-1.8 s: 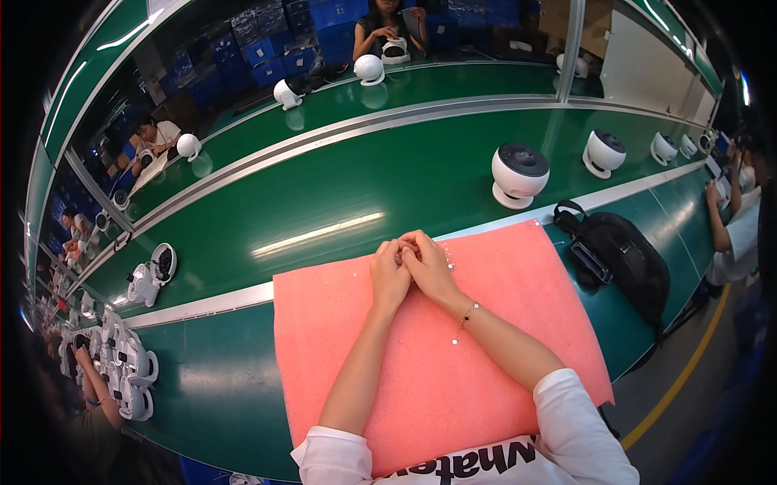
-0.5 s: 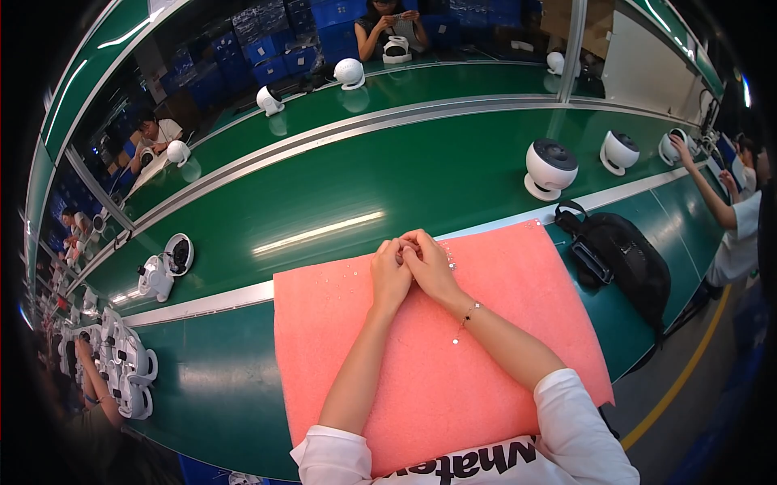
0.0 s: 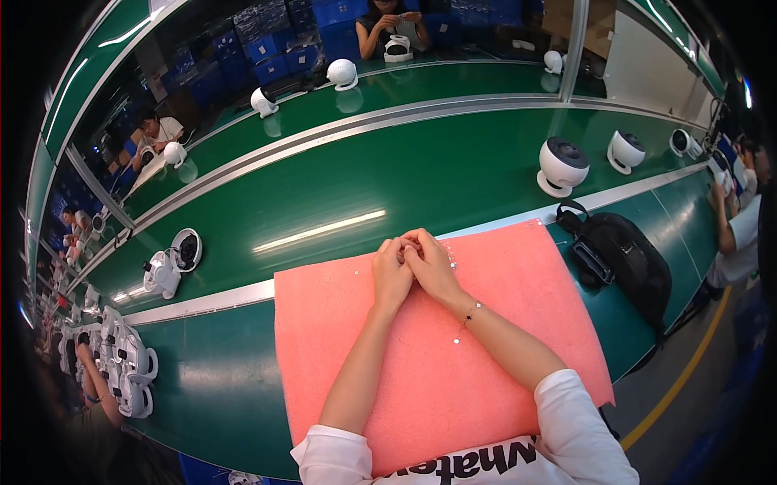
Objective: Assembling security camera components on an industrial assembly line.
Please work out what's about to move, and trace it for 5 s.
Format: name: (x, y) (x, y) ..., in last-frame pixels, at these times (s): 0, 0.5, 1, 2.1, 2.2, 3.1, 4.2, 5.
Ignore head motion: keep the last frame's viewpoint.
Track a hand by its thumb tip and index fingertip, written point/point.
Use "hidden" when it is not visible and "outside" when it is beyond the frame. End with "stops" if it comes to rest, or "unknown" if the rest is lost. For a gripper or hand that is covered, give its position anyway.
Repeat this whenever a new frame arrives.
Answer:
white dome security camera with black face: (171, 264) (171, 264) (171, 264) (171, 264) (171, 264) (171, 264) (236, 239) (279, 271)

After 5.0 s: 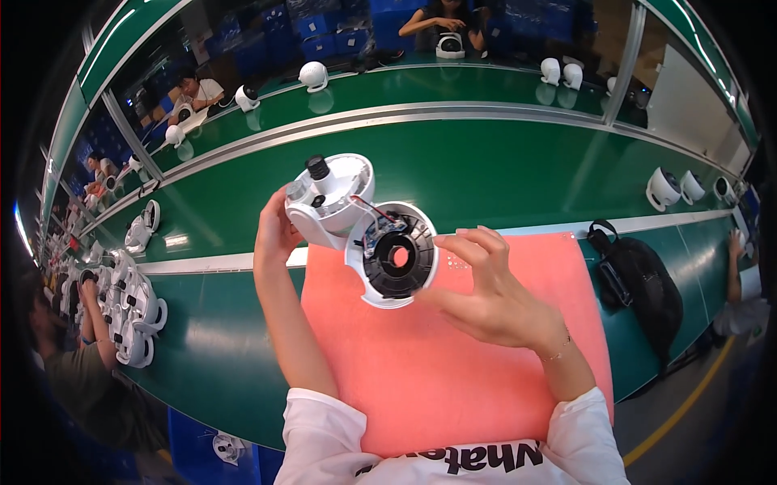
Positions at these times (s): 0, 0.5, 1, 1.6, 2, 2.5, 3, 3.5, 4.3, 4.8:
white dome security camera with black face: (358, 226) (358, 240) (432, 365) (463, 353) (471, 339) (469, 340) (479, 329) (478, 331) (508, 319) (571, 253)
left hand: (282, 187)/(303, 186) (284, 198)/(304, 193) (455, 315)/(460, 323) (405, 406)/(417, 368) (396, 395)/(411, 372) (421, 387)/(396, 373) (437, 373)/(395, 376) (441, 371)/(399, 374) (461, 363)/(440, 325) (477, 320)/(442, 251)
right hand: (452, 307)/(422, 296) (463, 321)/(429, 319) (488, 380)/(461, 349) (488, 354)/(476, 320) (470, 336)/(477, 317) (471, 335)/(484, 315) (462, 308)/(492, 306) (473, 366)/(463, 340) (467, 325)/(469, 293) (496, 293)/(495, 209)

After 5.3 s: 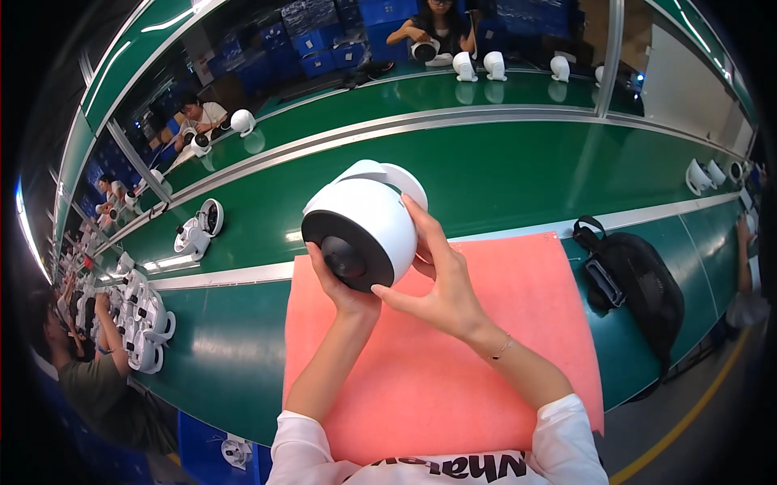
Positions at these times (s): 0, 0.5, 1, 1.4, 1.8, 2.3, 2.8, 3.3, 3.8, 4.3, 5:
white dome security camera with black face: (363, 228) (457, 181) (528, 187) stops
white dome security camera with black face: (198, 229) (198, 229) (198, 229) (198, 229) (198, 229) (198, 229) (198, 229) (198, 229) (198, 229) (262, 206) (297, 226)
left hand: (306, 243)/(335, 216) (432, 304)/(431, 284) (427, 310)/(427, 293) (426, 313)/(425, 295) (426, 310)/(425, 293) (428, 308)/(426, 292) (429, 307)/(428, 290) (430, 306)/(428, 288) (398, 273)/(403, 274) (244, 222)/(240, 226) (248, 215)/(263, 211)
right hand: (381, 291)/(407, 198) (472, 196)/(483, 202) (408, 265)/(410, 258) (407, 274)/(401, 275) (407, 273)/(401, 273) (410, 272)/(404, 273) (409, 270)/(404, 271) (412, 269)/(405, 271) (411, 264)/(404, 266) (399, 274)/(396, 273) (438, 274)/(403, 265)

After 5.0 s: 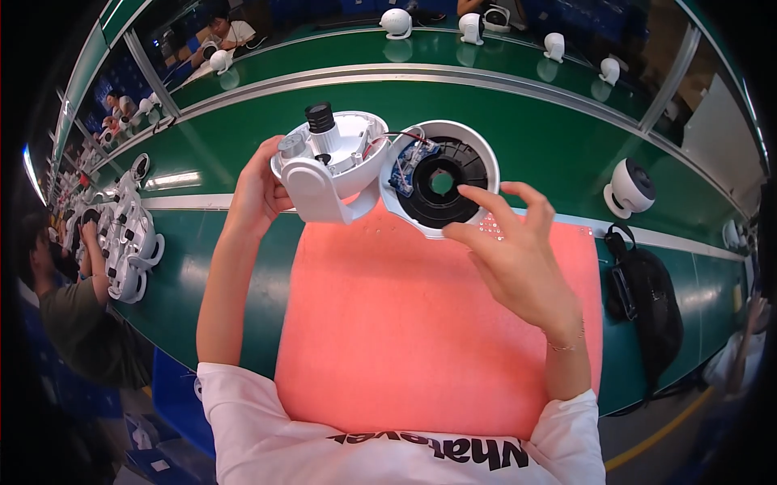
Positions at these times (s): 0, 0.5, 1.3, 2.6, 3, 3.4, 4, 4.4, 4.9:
white dome security camera with black face: (382, 170) (362, 315) (402, 348) (420, 343) (420, 345) (423, 344) (399, 353) (471, 306) (502, 167)
left hand: (274, 142)/(291, 140) (362, 216)/(384, 218) (404, 397)/(383, 342) (399, 368)/(353, 357) (400, 364)/(353, 359) (401, 364)/(380, 348) (418, 360)/(388, 271) (334, 219)/(376, 203) (435, 190)/(429, 179)
right hand: (491, 255)/(459, 237) (530, 220)/(493, 209) (417, 351)/(413, 316) (446, 369)/(417, 357) (441, 370)/(416, 352) (427, 321)/(431, 293) (416, 353)/(433, 247) (424, 289)/(461, 185) (500, 175)/(492, 166)

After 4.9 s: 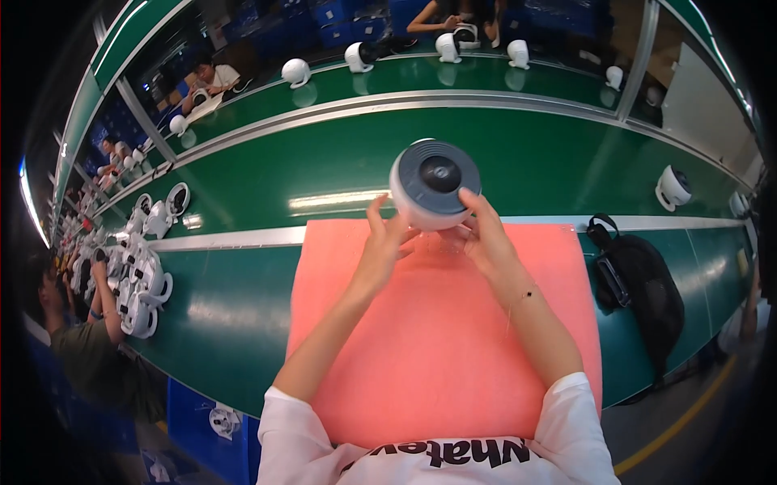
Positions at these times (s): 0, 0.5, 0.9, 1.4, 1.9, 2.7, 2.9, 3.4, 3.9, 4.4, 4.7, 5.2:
white dome security camera with black face: (435, 184) (496, 168) (630, 183) stops
left hand: (404, 214)/(403, 206) (443, 313)/(433, 272) stops
right hand: (461, 193)/(459, 186) (497, 184)/(491, 191) (423, 255)/(418, 249) (424, 257)/(421, 251) (425, 256)/(424, 251) (432, 258)/(421, 253) (433, 259)/(425, 256) (429, 265)/(425, 267) (428, 267)/(422, 269) (429, 267)/(424, 271) (426, 266)/(422, 269) (408, 299)/(406, 271)

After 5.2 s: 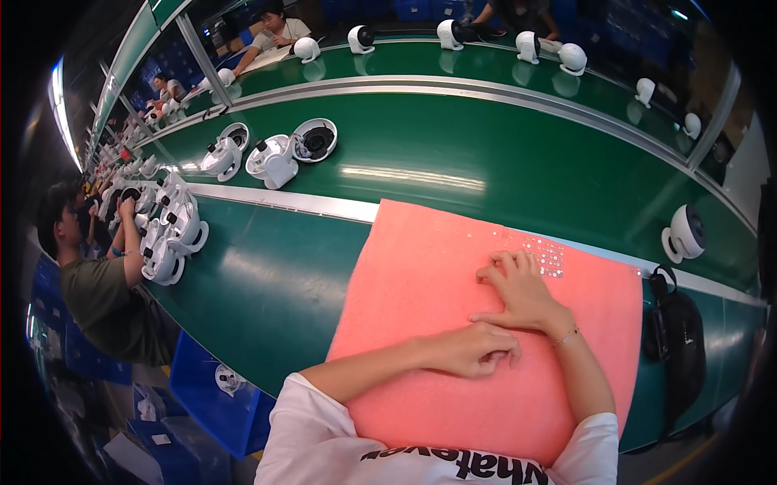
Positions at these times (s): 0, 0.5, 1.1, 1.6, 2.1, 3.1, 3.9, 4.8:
white dome security camera with black face: (290, 152) (305, 149) (361, 164) (504, 297) (506, 423) (474, 401) (468, 401) (443, 399)
left hand: (490, 359)/(508, 357) (294, 147)/(257, 181) (315, 153)/(314, 154) (443, 219)/(418, 181) (455, 367)/(518, 337) (419, 413)/(428, 386) (435, 400)/(390, 377) (435, 400)/(435, 321)
right hand: (481, 308)/(485, 278) (446, 307)/(454, 268) (466, 281)/(471, 233) (503, 366)/(480, 365) (551, 425)/(555, 374) (498, 394)/(512, 366) (473, 380)/(503, 348) (446, 375)/(475, 315)

